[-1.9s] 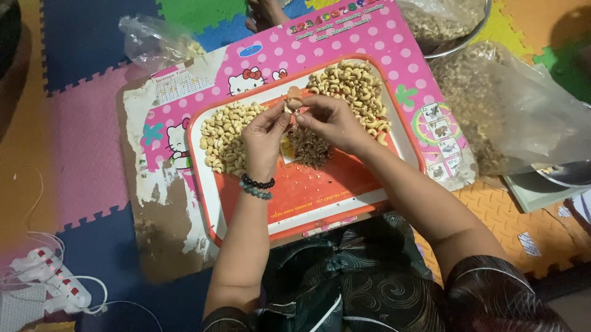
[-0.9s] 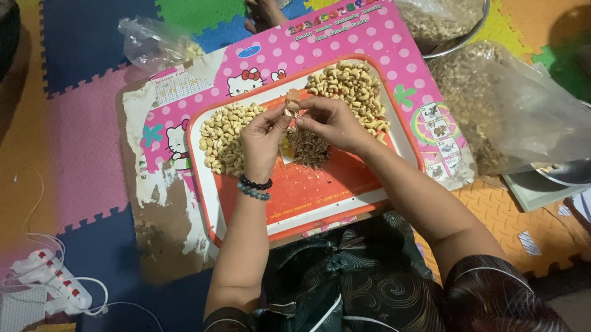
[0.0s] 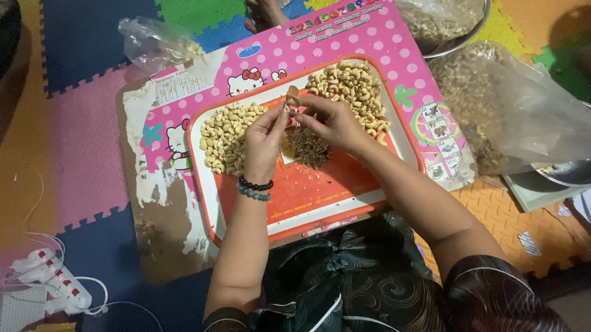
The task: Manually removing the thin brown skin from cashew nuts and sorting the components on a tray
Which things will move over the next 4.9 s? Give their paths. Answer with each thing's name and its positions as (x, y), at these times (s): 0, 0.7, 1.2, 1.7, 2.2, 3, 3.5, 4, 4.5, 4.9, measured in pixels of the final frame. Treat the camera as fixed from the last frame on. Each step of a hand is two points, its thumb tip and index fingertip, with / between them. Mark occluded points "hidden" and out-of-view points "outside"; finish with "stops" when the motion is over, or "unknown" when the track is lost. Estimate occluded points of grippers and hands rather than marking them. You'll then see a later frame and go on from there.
small peeling knife: (293, 94) (294, 100) (293, 95) (293, 98) (294, 95) (291, 99) (292, 97) (297, 89) (343, 50) (387, 115)
left hand: (287, 114)/(285, 104) (288, 116)/(289, 112) (281, 113)/(285, 110) (284, 116)/(287, 114) (281, 113)/(285, 113) (281, 116)/(284, 116) (284, 117)/(284, 117) (282, 120)/(287, 119) (243, 107)/(241, 103) (278, 115)/(276, 106)
right hand: (296, 118)/(293, 103) (302, 114)/(298, 109) (297, 117)/(293, 106) (298, 118)/(295, 112) (295, 117)/(292, 109) (296, 119)/(292, 113) (295, 119)/(291, 108) (301, 106)/(296, 98) (346, 85)/(341, 51) (333, 105)/(324, 78)

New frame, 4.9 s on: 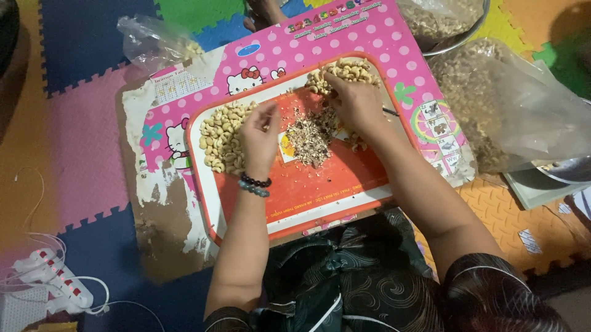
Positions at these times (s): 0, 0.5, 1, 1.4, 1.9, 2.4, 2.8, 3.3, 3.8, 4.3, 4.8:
small peeling knife: (388, 112) (306, 70) (301, 77) (295, 90) (297, 93) (297, 93) (297, 94) (298, 92) (296, 93) (296, 89) (299, 88)
left hand: (279, 112)/(277, 103) (297, 116)/(296, 103) (289, 111)/(289, 104) (287, 109)/(288, 108) (290, 113)/(289, 110) (292, 113)/(291, 109) (293, 112)/(291, 109) (292, 112)/(291, 109) (287, 110)/(289, 110) (287, 112)/(291, 109) (291, 113)/(287, 108)
right hand: (334, 101)/(325, 74) (295, 116)/(300, 73) (302, 108)/(302, 87) (297, 113)/(293, 101) (300, 113)/(294, 108) (303, 109)/(298, 107) (303, 112)/(297, 107) (303, 109)/(298, 104) (300, 112)/(297, 106) (299, 111)/(295, 103) (302, 107)/(294, 100)

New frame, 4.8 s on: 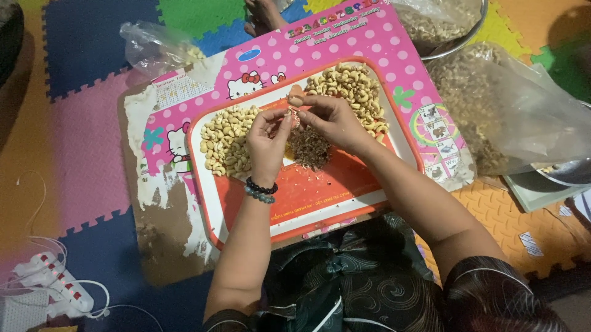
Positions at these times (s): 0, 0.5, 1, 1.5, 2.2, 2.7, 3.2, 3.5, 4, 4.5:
small peeling knife: (296, 92) (293, 94) (292, 94) (291, 96) (291, 95) (293, 94) (290, 97) (290, 102) (290, 100) (290, 96)
right hand: (299, 111)/(292, 104) (297, 119)/(292, 105) (296, 117)/(292, 106) (296, 122)/(293, 108) (298, 118)/(296, 107) (298, 112)/(295, 104) (299, 120)/(295, 107) (302, 122)/(296, 110) (303, 116)/(294, 106) (299, 119)/(293, 105)

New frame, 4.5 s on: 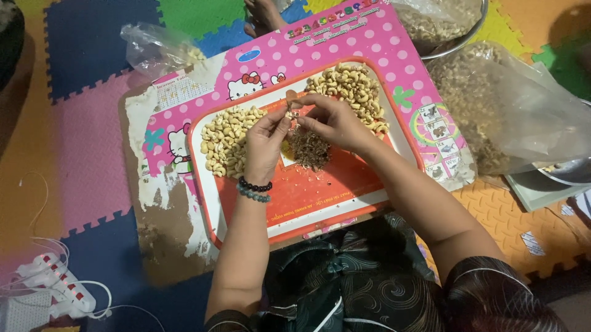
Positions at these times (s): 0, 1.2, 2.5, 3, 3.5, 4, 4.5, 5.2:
small peeling knife: (292, 97) (381, 118) (292, 97) (292, 98) (293, 96) (292, 103) (293, 104) (293, 99)
right hand: (300, 120)/(295, 106) (324, 109)/(314, 84) (300, 119)/(293, 107) (299, 120)/(292, 107) (300, 122)/(295, 107) (306, 113)/(297, 111) (306, 117)/(296, 111) (302, 120)/(295, 107)

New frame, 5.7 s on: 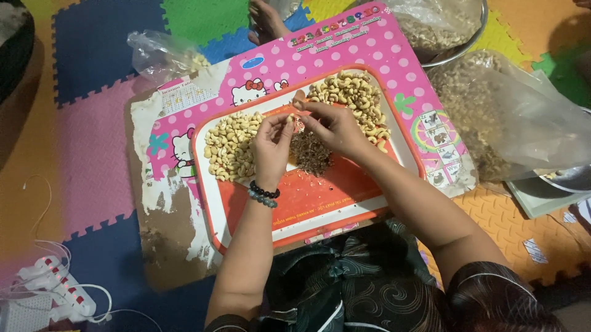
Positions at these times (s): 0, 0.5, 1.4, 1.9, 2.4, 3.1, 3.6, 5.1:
small peeling knife: (299, 97) (296, 101) (297, 104) (366, 41) (390, 118) (383, 120) (383, 137) (296, 94)
cashew nut: (292, 118) (293, 118) (291, 117) (303, 126) (295, 126) hidden hidden hidden
left hand: (293, 121)/(290, 116) (291, 123)/(287, 117) (296, 123)/(286, 111) (306, 136)/(300, 119) (297, 132)/(291, 118) (330, 142)/(326, 125) (308, 142)/(307, 119) (294, 115)/(289, 107)
right hand: (303, 119)/(297, 109) (304, 120)/(297, 113) (305, 123)/(297, 116) (356, 82)/(367, 47) (329, 109)/(327, 83) (329, 107)/(320, 86) (325, 130)/(315, 107) (303, 115)/(297, 101)

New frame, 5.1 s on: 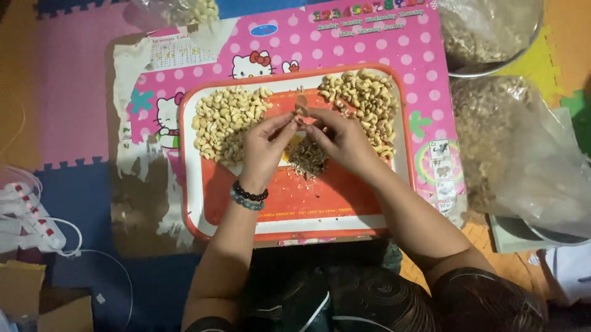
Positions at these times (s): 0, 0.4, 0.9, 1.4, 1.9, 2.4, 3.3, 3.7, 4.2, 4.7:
small peeling knife: (301, 102) (297, 105) (304, 123) (387, 109) (321, 69) (321, 90) (311, 99) (306, 108) (309, 102) (307, 108)
left hand: (296, 126)/(291, 113) (293, 128)/(289, 118) (302, 135)/(301, 129) (277, 118)/(274, 97) (304, 110)/(308, 102) (299, 110)/(305, 101) (299, 110)/(308, 108) (298, 112)/(305, 114) stops
right hand: (307, 128)/(301, 110) (308, 130)/(302, 115) (319, 132)/(306, 126) (326, 79)/(324, 80) (312, 113)/(316, 78) (324, 109)/(318, 98) (316, 125)/(313, 107) (317, 122)/(308, 110) (315, 124)/(311, 111) (318, 118)/(308, 111)

